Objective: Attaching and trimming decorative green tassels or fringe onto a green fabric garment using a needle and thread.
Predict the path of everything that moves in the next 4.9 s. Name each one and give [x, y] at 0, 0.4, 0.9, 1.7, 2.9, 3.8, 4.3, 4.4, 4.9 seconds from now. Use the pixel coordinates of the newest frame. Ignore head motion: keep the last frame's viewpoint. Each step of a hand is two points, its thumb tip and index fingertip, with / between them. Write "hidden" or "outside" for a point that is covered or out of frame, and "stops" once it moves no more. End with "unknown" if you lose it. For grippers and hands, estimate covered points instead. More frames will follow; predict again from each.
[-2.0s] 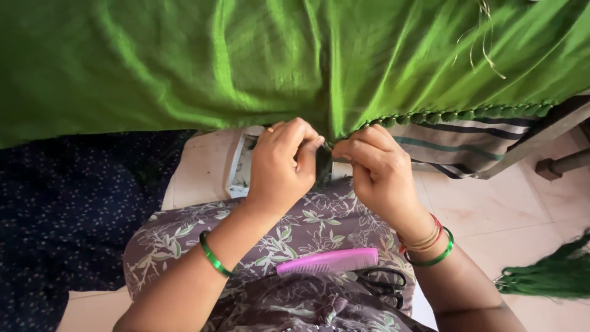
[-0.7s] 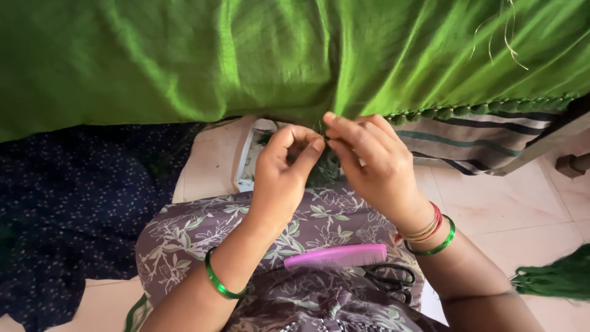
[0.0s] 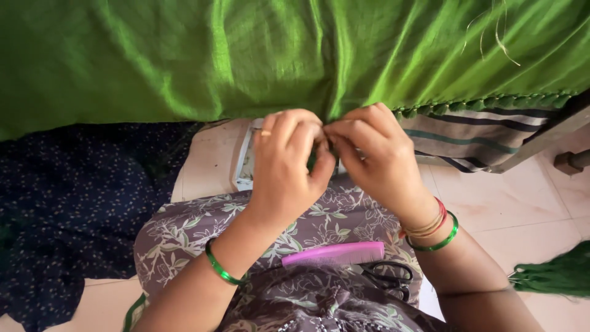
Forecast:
black-handled scissors: [380, 276] [380, 276] [380, 276] [380, 276] [410, 200] [425, 182] [396, 144] [390, 140] [376, 148]
green silk garment with tassels: [295, 59] [315, 59] [327, 53] [301, 63] [269, 57] [271, 47] [269, 53] [268, 53] [260, 70]
left hand: [323, 143]/[317, 142] [336, 150]/[333, 146] [338, 147]/[332, 143] [325, 153]/[324, 150] [316, 122]/[313, 125] [338, 108]/[327, 124] [332, 128]/[341, 133] [332, 128]/[341, 132] [326, 134]/[332, 135]
right hand: [339, 138]/[335, 130] [351, 148]/[351, 139] [363, 145]/[364, 143] [341, 170]/[335, 168] [421, 255]/[422, 248] [441, 230]/[456, 220] [420, 196]/[447, 163] [409, 190]/[437, 154] [401, 194]/[426, 168]

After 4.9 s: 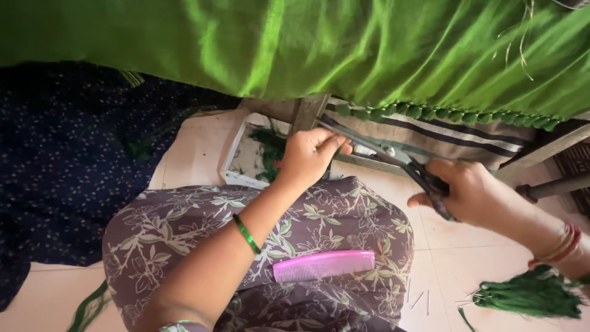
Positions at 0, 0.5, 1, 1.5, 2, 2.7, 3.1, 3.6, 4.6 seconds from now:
black-handled scissors: [395, 157] [347, 245] [357, 250] [377, 261] stops
green thread bundle with needle: [330, 159] [266, 226] [298, 193] [362, 178] [363, 179] [328, 161] [334, 149] [350, 142] [399, 94]
green silk garment with tassels: [304, 48] [304, 48] [304, 48] [352, 61] [329, 58] [318, 21] [321, 18] [321, 38] [320, 40]
left hand: [340, 138]/[346, 139] [262, 232]/[269, 237] [285, 189]/[290, 185] [345, 116]/[352, 125] [348, 148]/[353, 144] [340, 129]/[339, 152] [336, 124]/[332, 145] [339, 128]/[345, 153] [342, 117]/[350, 129]
right hand: [407, 207]/[434, 184] [377, 259]/[366, 247] [330, 189]/[321, 179] [366, 155]/[365, 151] [367, 158]/[359, 149] [357, 141]/[368, 134] [356, 123]/[368, 123] [385, 110]/[392, 116] [524, 31]/[520, 36]

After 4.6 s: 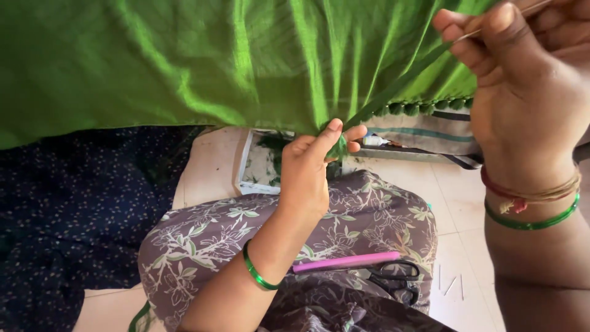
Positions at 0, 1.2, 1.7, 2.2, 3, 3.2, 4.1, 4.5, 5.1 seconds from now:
pink comb: [347, 263] [347, 263] [347, 263] [347, 263] [347, 263] [347, 263] [400, 162] [392, 138] [365, 226]
green thread bundle with needle: [387, 95] [326, 169] [345, 159] [343, 159] [335, 164] [329, 161] [320, 151] [323, 160] [333, 157]
green silk garment with tassels: [290, 65] [286, 66] [299, 65] [303, 66] [298, 88] [297, 97] [294, 69] [302, 73] [295, 74]
left hand: [335, 127]/[345, 136] [321, 140]/[317, 136] [339, 130]/[342, 144] [326, 149]/[336, 138] [323, 136]/[324, 138] [341, 128]/[344, 134] [329, 125]/[333, 132] [329, 128]/[326, 137] [336, 130]/[340, 141]
right hand: [506, 13]/[502, 18] [345, 145]/[335, 155] [357, 167]/[342, 180] [348, 156]/[334, 169] [344, 134]/[338, 134] [348, 148]/[349, 149] [376, 160]/[358, 156] [368, 158]/[355, 148] [359, 248]/[342, 234]

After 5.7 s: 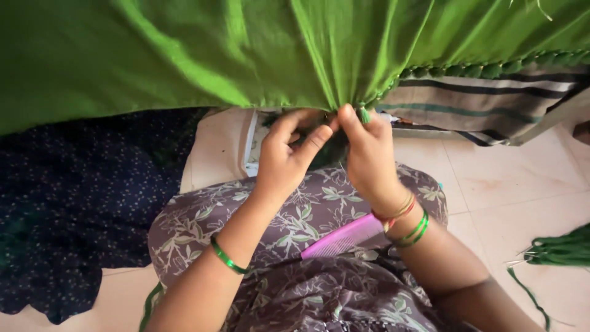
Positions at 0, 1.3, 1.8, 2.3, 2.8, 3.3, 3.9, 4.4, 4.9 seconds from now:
green thread bundle with needle: [334, 146] [338, 146] [325, 143] [317, 166] [310, 152] [304, 162] [285, 144] [297, 160] [299, 157]
green silk garment with tassels: [295, 53] [291, 49] [273, 51] [261, 60] [260, 62] [251, 51] [231, 46] [245, 50] [242, 48]
left hand: [325, 132]/[321, 127] [328, 123]/[335, 127] [314, 115]/[323, 118] [321, 122]/[329, 131] [317, 121]/[321, 131] [321, 136]/[317, 139] [309, 126]/[307, 117] [308, 131]/[309, 130] [298, 127]/[294, 122]
right hand: [343, 112]/[334, 129] [343, 171]/[339, 160] [496, 148]/[490, 145] [341, 184]/[328, 147] [373, 169]/[366, 141] [318, 118]/[307, 108] [302, 100]/[304, 93] [337, 138]/[329, 134] [297, 113]/[290, 105]

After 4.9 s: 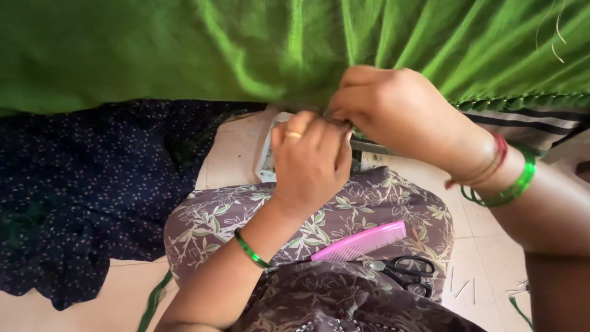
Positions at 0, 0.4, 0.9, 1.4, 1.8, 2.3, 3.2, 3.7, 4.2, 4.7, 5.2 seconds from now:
green thread bundle with needle: [354, 160] [340, 167] [357, 156] [366, 153] [361, 161] [367, 160] [367, 160] [367, 160] [368, 162] [375, 159] [375, 159]
green silk garment with tassels: [304, 53] [318, 54] [318, 46] [346, 52] [333, 57] [333, 56] [333, 59] [345, 59] [353, 60] [348, 62] [335, 59]
left hand: [344, 133]/[342, 127] [345, 146]/[346, 138] [340, 135]/[341, 128] [360, 138]/[352, 130] [352, 132]/[348, 140] [346, 134]/[341, 133] [358, 139]/[354, 140] [361, 151]/[360, 150] [372, 159]/[369, 149] [357, 137]/[356, 132] [345, 129]/[340, 134]
right hand: [347, 119]/[341, 111] [387, 145]/[379, 137] [344, 120]/[339, 113] [373, 129]/[369, 131] [369, 132]/[365, 135] [360, 134]/[361, 137] [374, 140]/[362, 127] [381, 136]/[381, 130] [375, 149]/[375, 145] [380, 148]/[382, 144] [390, 147]/[373, 140]

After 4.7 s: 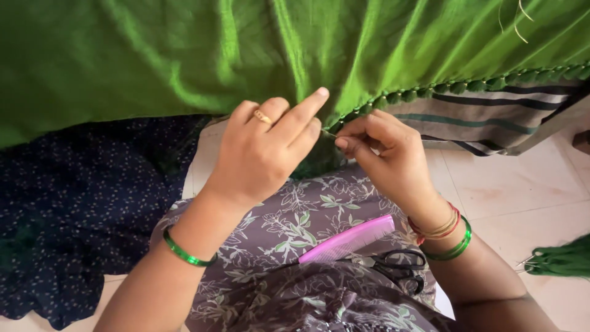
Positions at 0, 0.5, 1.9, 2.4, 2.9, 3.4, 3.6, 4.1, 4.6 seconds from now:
black-handled scissors: [378, 265] [378, 265] [378, 265] [378, 265] [378, 265] [388, 272] [403, 277] [380, 176] [399, 166]
green thread bundle with needle: [319, 159] [319, 159] [319, 159] [319, 159] [319, 159] [319, 159] [319, 159] [319, 159] [273, 149]
green silk garment with tassels: [295, 57] [283, 55] [282, 51] [292, 56] [285, 58] [304, 60] [301, 56] [266, 59] [268, 56]
left hand: [312, 133]/[310, 129] [306, 126]/[300, 132] [315, 138]/[313, 135] [310, 130]/[303, 133] [313, 144]/[314, 142] [292, 113]/[287, 114] [296, 116]/[294, 118] [292, 122]/[290, 125] [298, 98]/[293, 92]
right hand: [342, 141]/[344, 137] [352, 140]/[332, 134] [335, 145]/[330, 131] [344, 130]/[350, 129] [333, 177]/[329, 174] [420, 300]/[411, 270] [427, 304]/[415, 282] [406, 225]/[407, 219] [423, 220]/[433, 209]

